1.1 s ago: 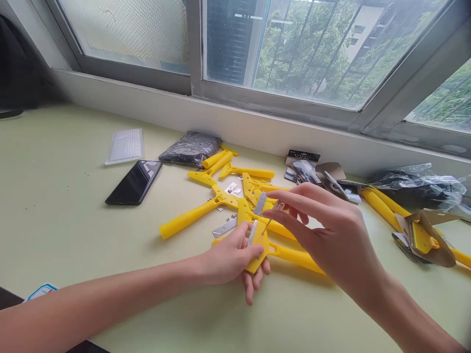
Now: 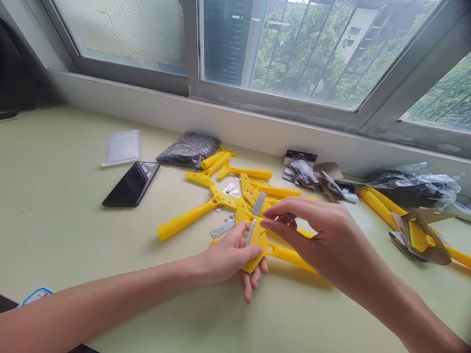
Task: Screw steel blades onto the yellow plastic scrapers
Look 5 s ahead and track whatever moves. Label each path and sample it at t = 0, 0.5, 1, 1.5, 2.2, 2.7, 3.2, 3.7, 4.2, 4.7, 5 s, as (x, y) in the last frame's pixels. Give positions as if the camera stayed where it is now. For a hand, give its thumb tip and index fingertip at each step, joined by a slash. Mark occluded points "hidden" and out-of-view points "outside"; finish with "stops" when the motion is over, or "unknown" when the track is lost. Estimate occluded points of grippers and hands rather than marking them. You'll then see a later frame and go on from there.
small screwdriver: (283, 218) (279, 212) (292, 216) (286, 215) (283, 213) (282, 213) (280, 208) (277, 211) (276, 212) (280, 212) (283, 215)
right hand: (269, 221)/(266, 220) (282, 207)/(277, 203) (277, 216)/(288, 224) (268, 216)/(276, 228) (276, 197)/(285, 213) (276, 199)/(284, 214) (276, 211)/(266, 190) (271, 207)/(278, 196) (275, 206)/(268, 204) (279, 201)/(270, 197) (286, 200)/(283, 196)

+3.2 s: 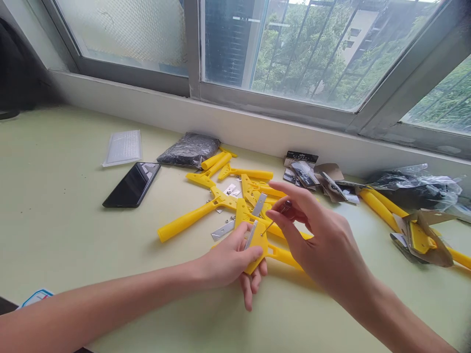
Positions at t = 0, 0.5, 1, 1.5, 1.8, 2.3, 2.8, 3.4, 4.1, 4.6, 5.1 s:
small screwdriver: (283, 210) (279, 213) (279, 214) (282, 214) (286, 218) (283, 219) (289, 221) (296, 226) (291, 232) (297, 228) (302, 229)
right hand: (278, 213)/(268, 192) (273, 210)/(280, 199) (277, 208)/(270, 206) (281, 203)/(272, 199) (288, 202)/(285, 198) (284, 214)/(274, 211) (291, 219)/(284, 222) (282, 219)/(288, 228) (276, 228)/(287, 233) (278, 221)/(290, 230) (289, 226)/(298, 235)

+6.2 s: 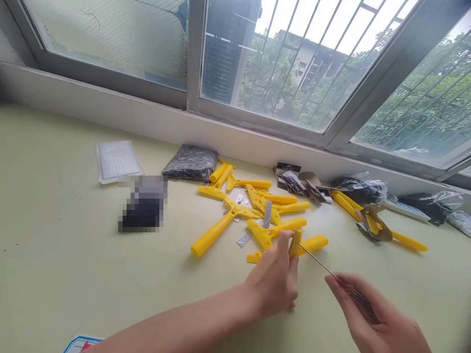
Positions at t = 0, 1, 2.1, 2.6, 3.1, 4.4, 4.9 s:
small screwdriver: (340, 281) (354, 297) (348, 291) (347, 288) (359, 290) hidden hidden
left hand: (302, 264)/(297, 245) (303, 266)/(296, 267) (303, 267)/(303, 244) (302, 267)/(299, 248) (300, 269)/(307, 250) (299, 269)/(306, 250) (300, 271)/(308, 246)
right hand: (325, 286)/(332, 288) (343, 296)/(345, 298) (336, 291)/(345, 296) (340, 286)/(337, 288) (348, 290)/(350, 287) unknown

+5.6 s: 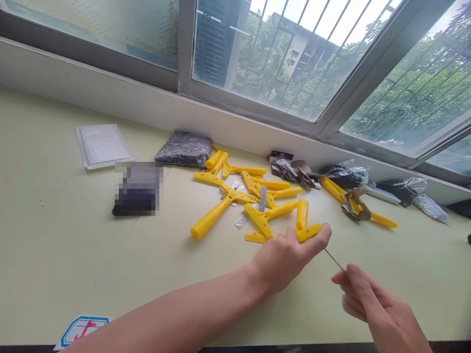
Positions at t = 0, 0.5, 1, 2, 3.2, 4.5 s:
yellow plastic scraper with blade: (302, 224) (305, 224) (306, 225) (290, 209) (272, 204) (272, 204)
small screwdriver: (346, 273) (342, 272) (345, 269) (329, 230) (299, 182) (297, 183)
left hand: (294, 248)/(326, 229) (297, 247)/(325, 233) (297, 248)/(327, 237) (290, 225)/(291, 199) (285, 210)/(260, 188) (286, 211)/(261, 187)
right hand: (342, 271)/(340, 276) (338, 271)/(336, 274) (342, 265)/(337, 269) (329, 228)/(316, 222) (301, 171)/(296, 160) (293, 167)/(294, 159)

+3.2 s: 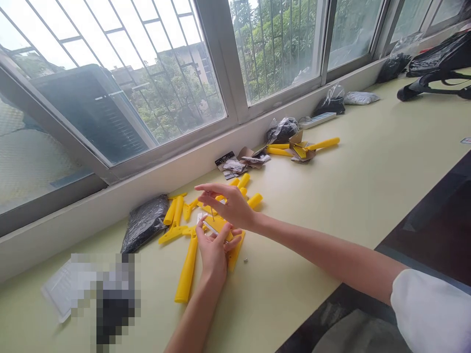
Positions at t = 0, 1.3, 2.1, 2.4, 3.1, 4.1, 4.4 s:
yellow plastic scraper with blade: (223, 223) (223, 223) (222, 223) (223, 223) (222, 224) (210, 218) (208, 222)
small screwdriver: (210, 204) (211, 204) (211, 201) (212, 203) (214, 204) (224, 201) (223, 204)
left hand: (231, 222)/(209, 216) (233, 222)/(210, 214) (232, 221)/(209, 215) (233, 222)/(209, 214) (233, 222)/(209, 214) (217, 220)/(199, 216) (214, 221)/(195, 217)
right hand: (203, 198)/(197, 190) (197, 198)/(195, 191) (203, 194)/(197, 185) (206, 193)/(197, 184) (207, 192)/(196, 186) (220, 183)/(213, 186) (213, 197)/(211, 200)

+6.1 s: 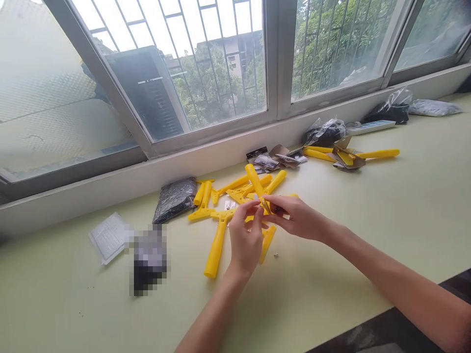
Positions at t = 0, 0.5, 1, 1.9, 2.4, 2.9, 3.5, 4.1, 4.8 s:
yellow plastic scraper with blade: (261, 195) (249, 206) (249, 206) (235, 209) (235, 207) (243, 202) (238, 201) stops
left hand: (263, 209)/(262, 204) (258, 209)/(255, 207) (252, 209)/(251, 208) (253, 205)/(246, 210) (253, 207)/(250, 209) (251, 208)/(248, 210) (248, 207)/(250, 209) (246, 211)/(249, 207) (244, 212)/(243, 206)
right hand: (265, 216)/(262, 210) (269, 215)/(261, 222) (264, 216)/(258, 219) (258, 210)/(250, 207) (254, 208)/(251, 207) (253, 212)/(250, 207) (245, 212)/(246, 208) (244, 208)/(246, 205) (244, 206)/(247, 203)

